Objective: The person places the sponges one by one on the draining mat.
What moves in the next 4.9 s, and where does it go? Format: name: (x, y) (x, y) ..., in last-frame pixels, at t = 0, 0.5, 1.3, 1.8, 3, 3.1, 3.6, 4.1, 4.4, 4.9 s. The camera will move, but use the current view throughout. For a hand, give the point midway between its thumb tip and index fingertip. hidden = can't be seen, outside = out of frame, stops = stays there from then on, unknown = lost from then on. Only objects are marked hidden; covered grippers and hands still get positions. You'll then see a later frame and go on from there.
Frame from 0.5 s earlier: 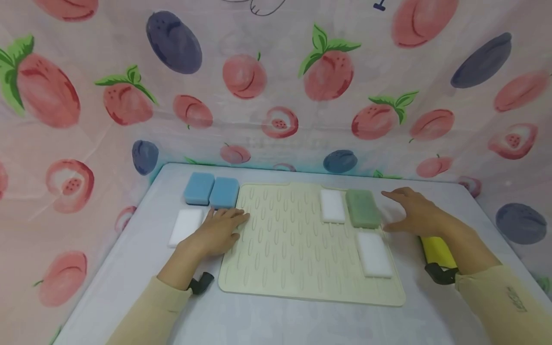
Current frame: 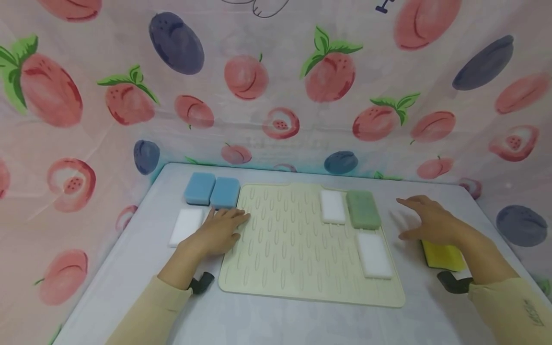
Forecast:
yellow sponge: (442, 249) (442, 249) (438, 249) (435, 248) (437, 248) (437, 248) (435, 247) (431, 246) (428, 244) (423, 243)
right hand: (396, 219) (405, 225) (417, 240) (422, 244) (423, 244) (423, 244) (422, 243) (418, 243) (414, 241) (409, 240)

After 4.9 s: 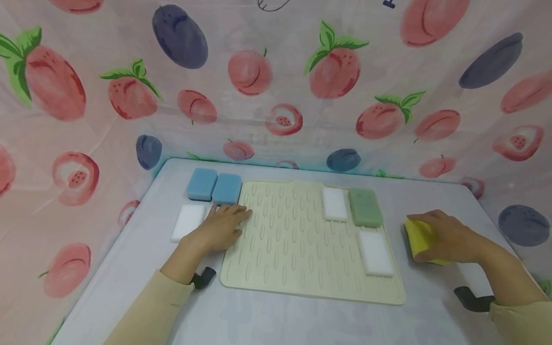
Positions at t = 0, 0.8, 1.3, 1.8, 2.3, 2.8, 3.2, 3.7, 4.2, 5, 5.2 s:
yellow sponge: (427, 241) (417, 238) (410, 237) (403, 236) (396, 236) (388, 235) (382, 235) (371, 234) (362, 236) (348, 239) (346, 242)
right hand: (411, 239) (399, 236) (392, 235) (386, 235) (379, 233) (371, 233) (366, 233) (356, 233) (348, 235) (334, 238) (332, 240)

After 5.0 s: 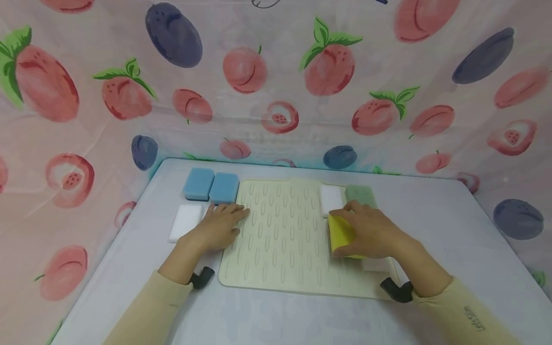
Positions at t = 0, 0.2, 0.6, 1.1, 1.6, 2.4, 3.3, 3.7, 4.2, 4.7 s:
right hand: (332, 235) (329, 237) (328, 239) (327, 239) (327, 237) (337, 220) (368, 208) (376, 207) (381, 209) (382, 214)

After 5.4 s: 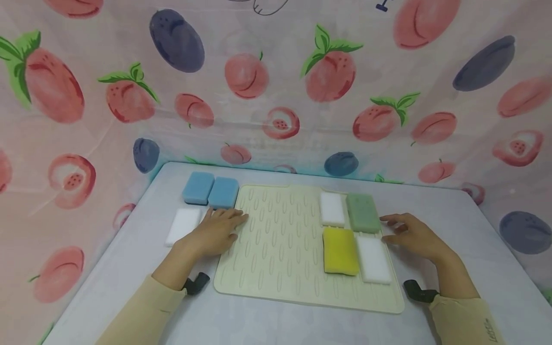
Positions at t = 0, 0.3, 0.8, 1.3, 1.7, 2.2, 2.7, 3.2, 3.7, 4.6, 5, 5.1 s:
blue sponge: (223, 193) (223, 193) (223, 193) (223, 193) (223, 193) (224, 195) (224, 196) (225, 198) (226, 196) (238, 196) (244, 197) (246, 197)

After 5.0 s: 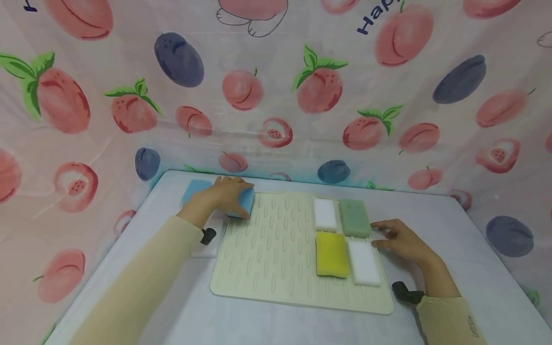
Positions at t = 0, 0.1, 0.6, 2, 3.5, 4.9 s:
blue sponge: (241, 202) (242, 202) (247, 203) (249, 204) stops
left hand: (254, 201) (255, 201) (260, 202) (259, 203) (225, 229) (223, 237)

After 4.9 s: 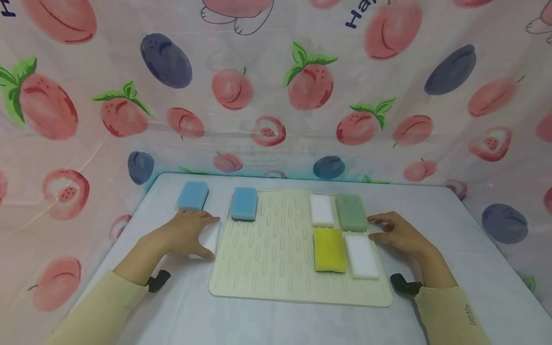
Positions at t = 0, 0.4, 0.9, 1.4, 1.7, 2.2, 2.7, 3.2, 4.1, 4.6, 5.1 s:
white sponge: (204, 237) (208, 233) (214, 225) (225, 216) (234, 211) (244, 206) (255, 205) (263, 205) (269, 207) stops
left hand: (219, 237) (223, 233) (227, 224) (238, 215) (246, 211) (256, 205) (267, 203) (275, 203) (281, 206) stops

